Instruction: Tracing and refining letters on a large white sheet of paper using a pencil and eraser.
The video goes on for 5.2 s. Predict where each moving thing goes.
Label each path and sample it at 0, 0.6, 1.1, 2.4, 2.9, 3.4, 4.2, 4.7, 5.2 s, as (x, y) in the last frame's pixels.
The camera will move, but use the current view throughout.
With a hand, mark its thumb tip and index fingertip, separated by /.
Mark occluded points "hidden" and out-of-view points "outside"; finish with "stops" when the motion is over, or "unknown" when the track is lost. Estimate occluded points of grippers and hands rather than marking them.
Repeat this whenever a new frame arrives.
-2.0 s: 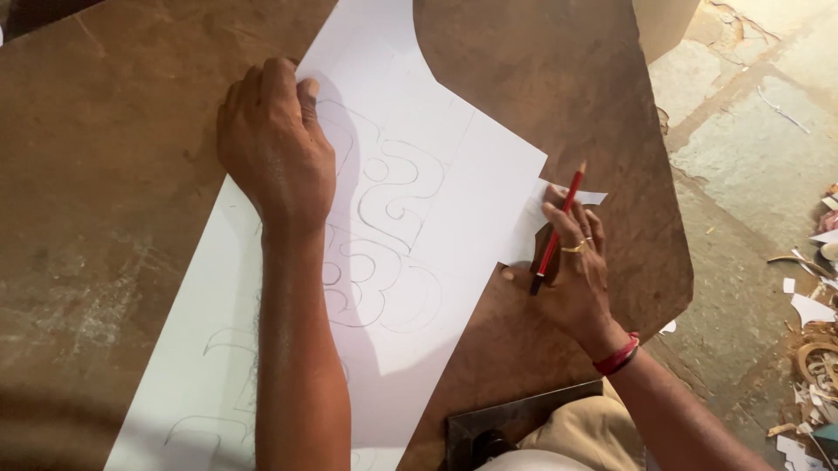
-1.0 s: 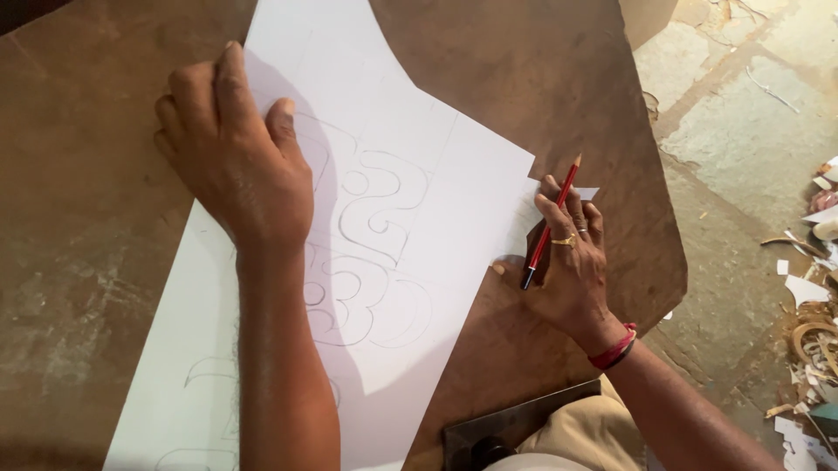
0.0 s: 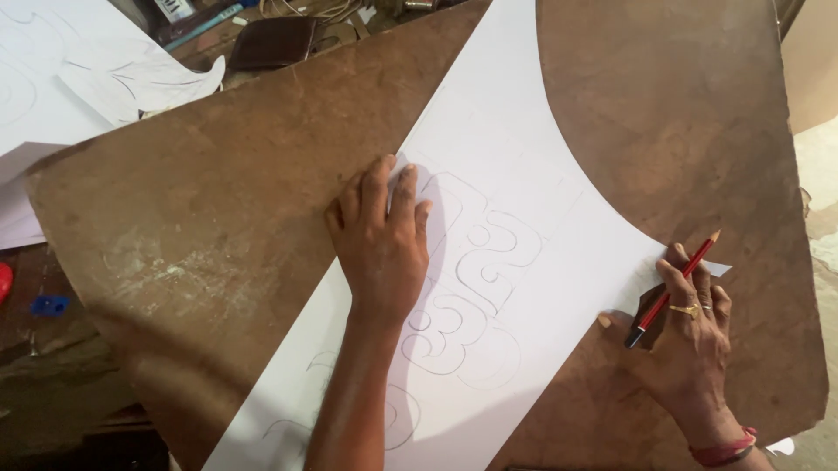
large white sheet with pencilled letters: (445, 330) (450, 329) (454, 327) (461, 329) (474, 324) (478, 326) (466, 328) (445, 338) (440, 335)
red pencil: (673, 288) (676, 282) (681, 285) (698, 292) (702, 286) (699, 289) (669, 289) (645, 296) (645, 297)
left hand: (428, 204)/(408, 169) (440, 224)/(409, 185) (438, 218)/(405, 185) (453, 232)/(434, 194) (467, 231)/(431, 199) (469, 235)/(430, 204) (410, 267)/(362, 229) (389, 291)/(342, 260) (377, 252)/(357, 230)
right hand: (601, 319)/(665, 261) (606, 311)/(667, 258) (608, 319)/(668, 262) (630, 326)/(682, 268) (630, 320)/(687, 265) (624, 323)/(683, 268) (623, 317)/(645, 276) (604, 327)/(628, 277) (604, 328)/(627, 278)

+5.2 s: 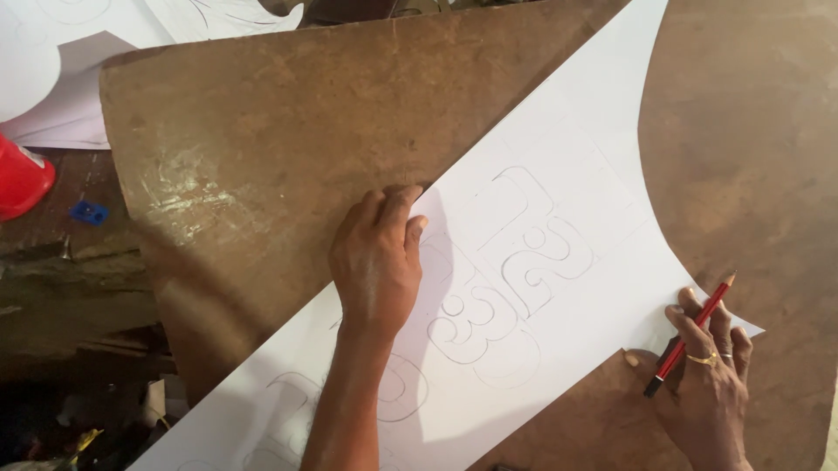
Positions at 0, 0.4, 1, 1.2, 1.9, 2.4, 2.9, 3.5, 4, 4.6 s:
large white sheet with pencilled letters: (470, 321) (472, 317) (477, 318) (477, 317) (484, 319) (488, 316) (497, 314) (495, 320) stops
red pencil: (690, 335) (690, 333) (692, 330) (693, 331) (702, 336) (708, 335) (728, 342) (732, 342) (735, 342) (741, 337)
left hand: (424, 220)/(411, 192) (427, 219)/(424, 186) (423, 218)/(430, 191) (423, 218)/(430, 190) (427, 215)/(434, 189) (431, 211)/(438, 186) (433, 216)/(441, 198) (429, 218)/(438, 200) (416, 228)/(431, 209) (413, 227)/(427, 209)
right hand: (634, 354)/(675, 310) (631, 352)/(674, 308) (635, 350)/(676, 306) (633, 352)/(678, 308) (638, 353)/(685, 310) (645, 353)/(693, 310) (662, 351)/(709, 317) (667, 353)/(714, 316) (666, 354)/(717, 316) (666, 352)/(722, 314)

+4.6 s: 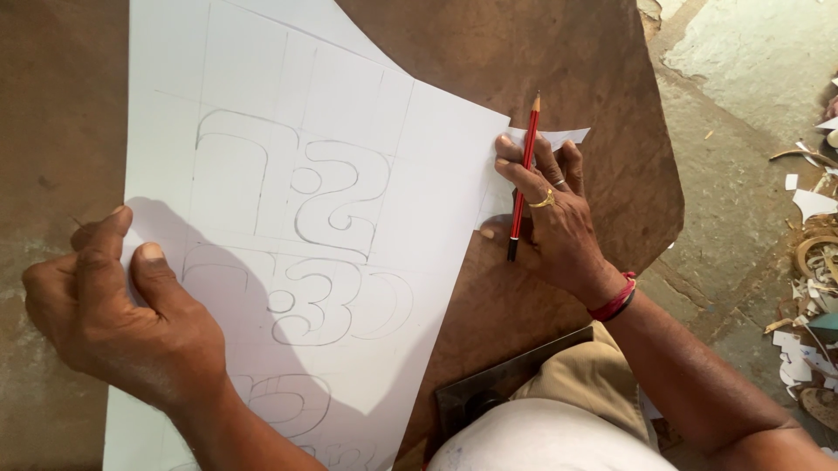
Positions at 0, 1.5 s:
large white sheet with pencilled letters: (314, 298) (301, 312)
left hand: (145, 267)/(137, 239) (134, 259)/(118, 233)

